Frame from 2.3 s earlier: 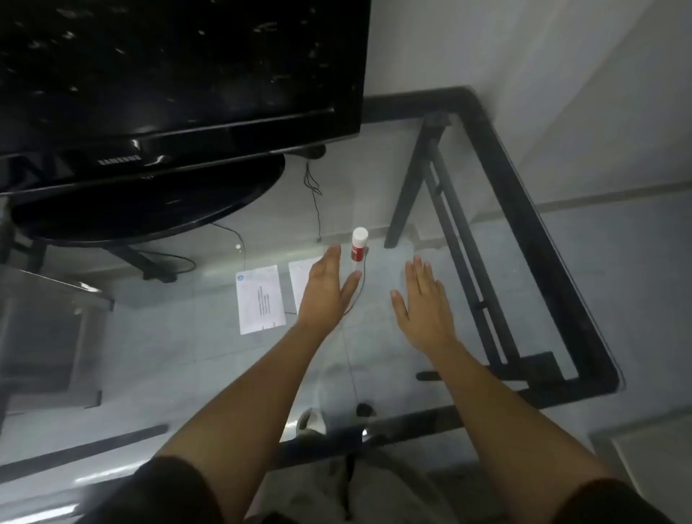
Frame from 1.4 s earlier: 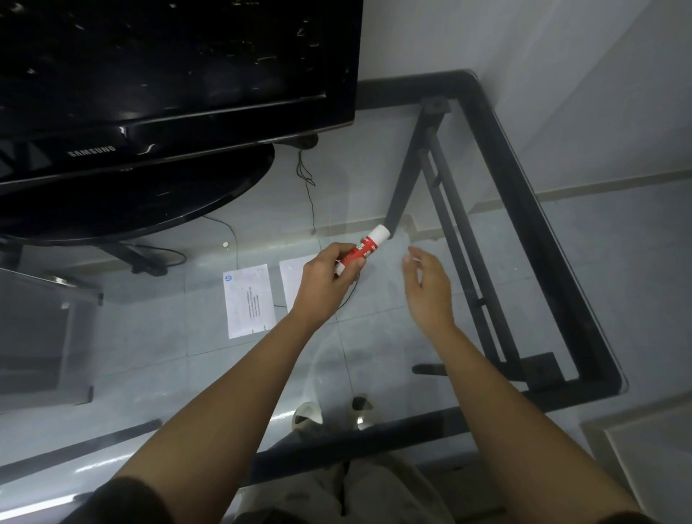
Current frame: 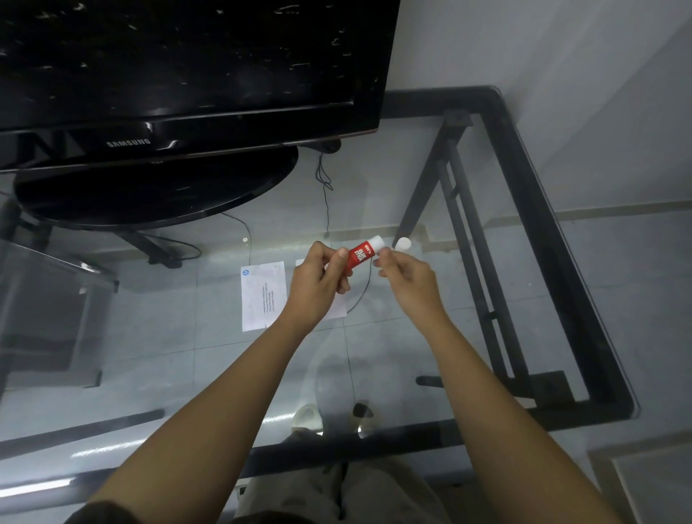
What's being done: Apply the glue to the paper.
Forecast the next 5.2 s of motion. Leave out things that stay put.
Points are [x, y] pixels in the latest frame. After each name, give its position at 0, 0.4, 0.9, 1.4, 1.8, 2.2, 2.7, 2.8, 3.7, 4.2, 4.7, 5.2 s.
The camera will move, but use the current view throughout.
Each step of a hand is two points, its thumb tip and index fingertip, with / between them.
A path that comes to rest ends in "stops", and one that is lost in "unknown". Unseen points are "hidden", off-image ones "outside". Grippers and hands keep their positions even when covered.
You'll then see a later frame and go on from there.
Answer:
red and white glue stick: [359, 255] [369, 252] [362, 245] [362, 246] [359, 242] [361, 239] [355, 242] [354, 242] [284, 250] [292, 300] [312, 335] [309, 285]
left hand: [343, 248]/[342, 263] [347, 252]/[347, 264] [339, 248]/[339, 249] [336, 246]/[339, 247] [345, 258]/[336, 242] [340, 255]/[337, 246] [336, 268]/[328, 238] [339, 261]/[325, 231] [269, 260]/[270, 249] [304, 298]/[296, 292] [320, 348]/[319, 333] [318, 297]/[315, 287]
right hand: [378, 247]/[370, 259] [375, 238]/[368, 252] [369, 234]/[360, 242] [373, 235]/[365, 241] [369, 232]/[363, 238] [370, 228]/[364, 236] [366, 231]/[358, 239] [364, 232]/[357, 240] [343, 326]/[345, 290] [339, 338]/[352, 294] stops

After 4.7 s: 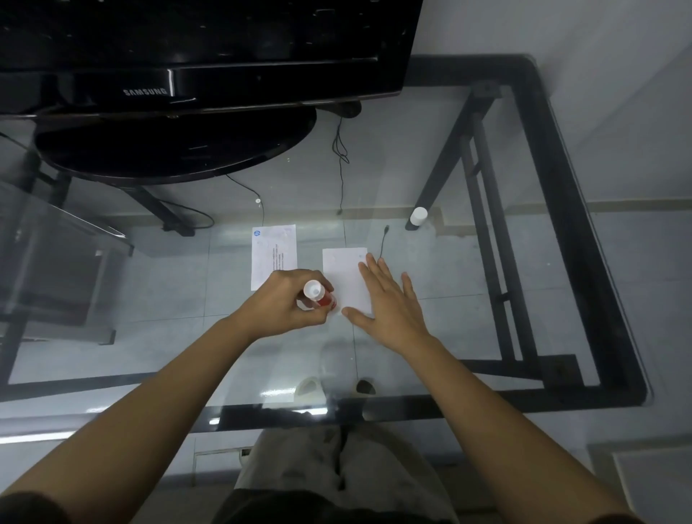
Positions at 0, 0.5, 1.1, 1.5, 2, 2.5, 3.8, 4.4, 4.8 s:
red and white glue stick: [320, 297] [320, 247] [330, 268] [329, 252] [335, 241] [345, 268] [347, 214] [364, 192] [388, 197]
left hand: [328, 310]/[328, 296] [329, 260]/[326, 251] [338, 282]/[334, 271] [340, 270]/[336, 263] [345, 254]/[340, 245] [353, 280]/[349, 269] [358, 225]/[356, 218] [370, 208]/[363, 190] [389, 212]/[387, 189]

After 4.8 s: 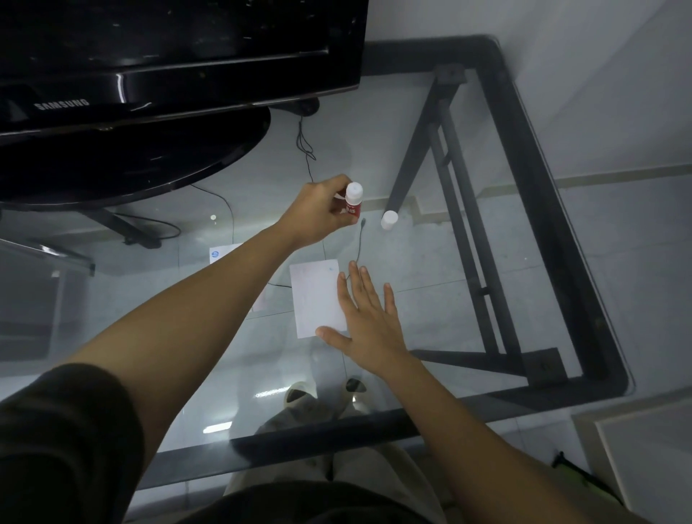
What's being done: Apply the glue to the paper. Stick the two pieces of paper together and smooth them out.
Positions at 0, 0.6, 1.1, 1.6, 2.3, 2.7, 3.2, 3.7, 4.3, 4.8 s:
blank white paper: [318, 298] [318, 298] [319, 300] [316, 291] [340, 248] [317, 257] [287, 267] [288, 293] [291, 278] [292, 277]
printed paper with blue logo: [225, 257] [225, 257] [225, 257] [225, 257] [250, 280] [295, 278] [290, 263] [285, 249] hidden hidden
left hand: [357, 220]/[352, 194] [307, 266]/[300, 242] [304, 279]/[296, 267] [298, 269]/[292, 238] [249, 302]/[249, 284] [291, 286]/[289, 268] [279, 255]/[272, 266] [267, 270]/[271, 278] [271, 258]/[252, 252] [273, 260]/[250, 252]
right hand: [317, 325]/[340, 269] [317, 326]/[341, 269] [315, 325]/[341, 268] [327, 305]/[347, 273] [359, 268]/[368, 256] [359, 274]/[362, 262] [273, 306]/[291, 266] [306, 265]/[311, 259] [307, 250]/[328, 238] [308, 251]/[325, 237]

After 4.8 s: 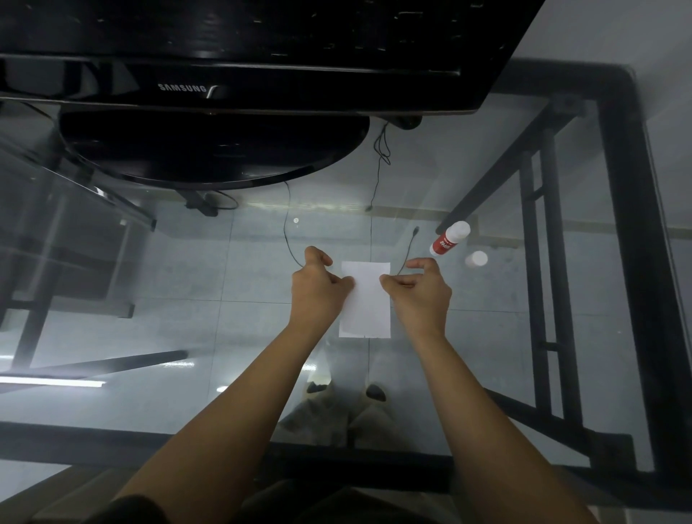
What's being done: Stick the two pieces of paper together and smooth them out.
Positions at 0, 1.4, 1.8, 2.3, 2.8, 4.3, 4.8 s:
left hand: [348, 275]/[328, 263] [358, 302]/[347, 260] [349, 376]/[359, 322] [354, 307]/[351, 267] [355, 309]/[352, 268] [339, 326]/[360, 292] [343, 290]/[357, 258]
right hand: [385, 274]/[406, 264] [370, 304]/[377, 265] [370, 304]/[377, 264] [375, 306]/[380, 265] [388, 353]/[392, 307] [371, 323]/[385, 265] [371, 322]/[384, 265]

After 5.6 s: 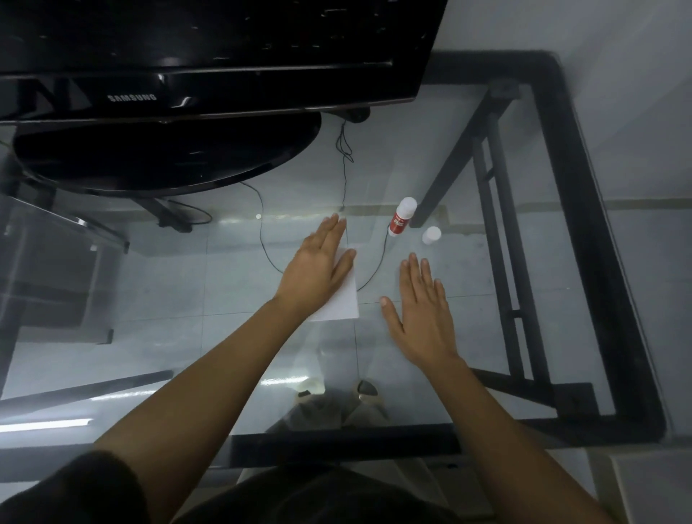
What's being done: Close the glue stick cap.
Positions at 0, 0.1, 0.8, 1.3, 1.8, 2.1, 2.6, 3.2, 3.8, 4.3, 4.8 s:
red and white glue stick: [400, 220] [400, 220] [391, 212] [376, 236] [386, 231] [384, 229] [380, 225] [381, 217] [376, 214] [366, 204] [365, 210]
white glue stick cap: [431, 234] [431, 234] [431, 234] [431, 234] [431, 234] hidden hidden hidden hidden hidden [434, 207]
left hand: [352, 250]/[340, 218] [377, 239]/[362, 207] [389, 221]/[388, 207] [375, 241]/[368, 240] [372, 249]/[362, 240] [357, 223]/[365, 235] [353, 216]/[364, 258] [352, 207]/[365, 232] [344, 205]/[361, 249] [352, 220]/[345, 215] [351, 226]/[343, 220]
right hand: [383, 297]/[406, 258] [388, 299]/[412, 261] [396, 280]/[411, 258] [388, 219]/[378, 236] [403, 216]/[389, 222] [403, 213]/[389, 215] [401, 212]/[387, 213] [403, 203]/[386, 205] [398, 203]/[384, 203] [410, 230]/[428, 199] [434, 210]/[439, 193]

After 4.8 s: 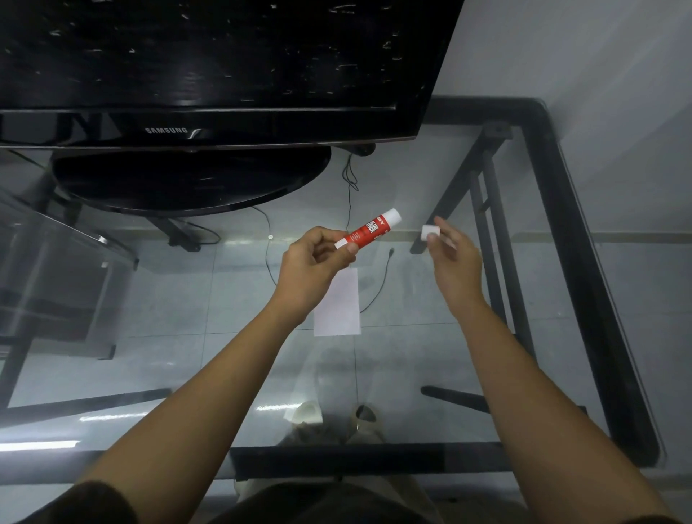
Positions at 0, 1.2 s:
red and white glue stick: [368, 232] [382, 235]
white glue stick cap: [430, 232] [415, 221]
left hand: [355, 246]/[348, 241] [368, 243]/[366, 232]
right hand: [430, 235]/[435, 220] [394, 229]/[395, 216]

